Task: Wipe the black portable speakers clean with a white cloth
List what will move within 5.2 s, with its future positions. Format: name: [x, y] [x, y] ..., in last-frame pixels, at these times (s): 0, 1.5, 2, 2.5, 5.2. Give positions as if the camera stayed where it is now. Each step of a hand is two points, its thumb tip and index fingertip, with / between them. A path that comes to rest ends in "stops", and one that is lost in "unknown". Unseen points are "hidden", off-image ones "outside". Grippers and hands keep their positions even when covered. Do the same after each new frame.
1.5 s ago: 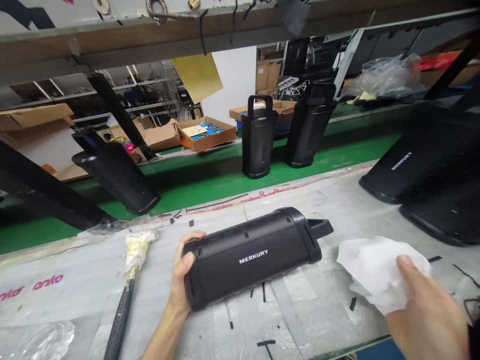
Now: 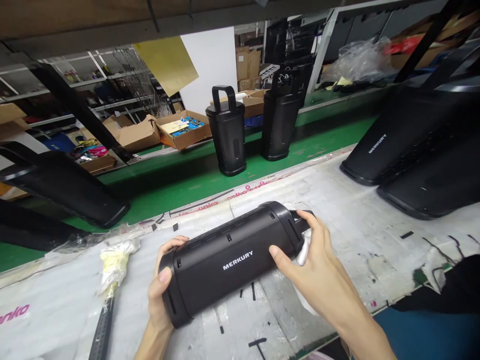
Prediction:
black portable speaker: [234, 262] [235, 259] [251, 268] [248, 242] [256, 276]
white cloth: [305, 275] hidden [315, 216] [342, 197] [337, 224]
left hand: [168, 266]/[179, 246] [168, 266]/[179, 245] [170, 309]/[182, 263] [156, 289]/[163, 243] outside/[155, 269]

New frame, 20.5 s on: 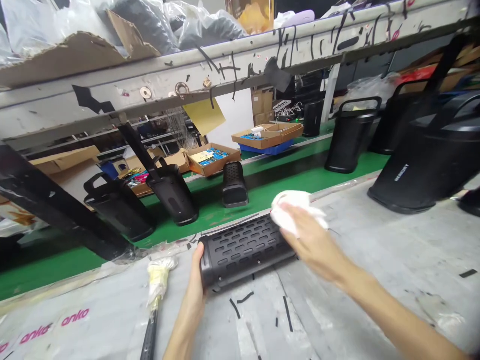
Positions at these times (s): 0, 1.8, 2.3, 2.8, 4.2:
white cloth: [295, 211] [257, 330] [219, 323] [216, 327] [281, 244]
clear plastic bottle: hidden outside outside [72, 333] [34, 330]
left hand: [199, 243]/[206, 243] [176, 277]/[175, 259] [81, 348]/[9, 340] [95, 322]/[133, 291] [250, 276]/[235, 223]
right hand: [292, 226]/[286, 203] [253, 301]/[241, 298] [223, 273]/[201, 284] [220, 274]/[201, 281] [285, 271]/[272, 245]

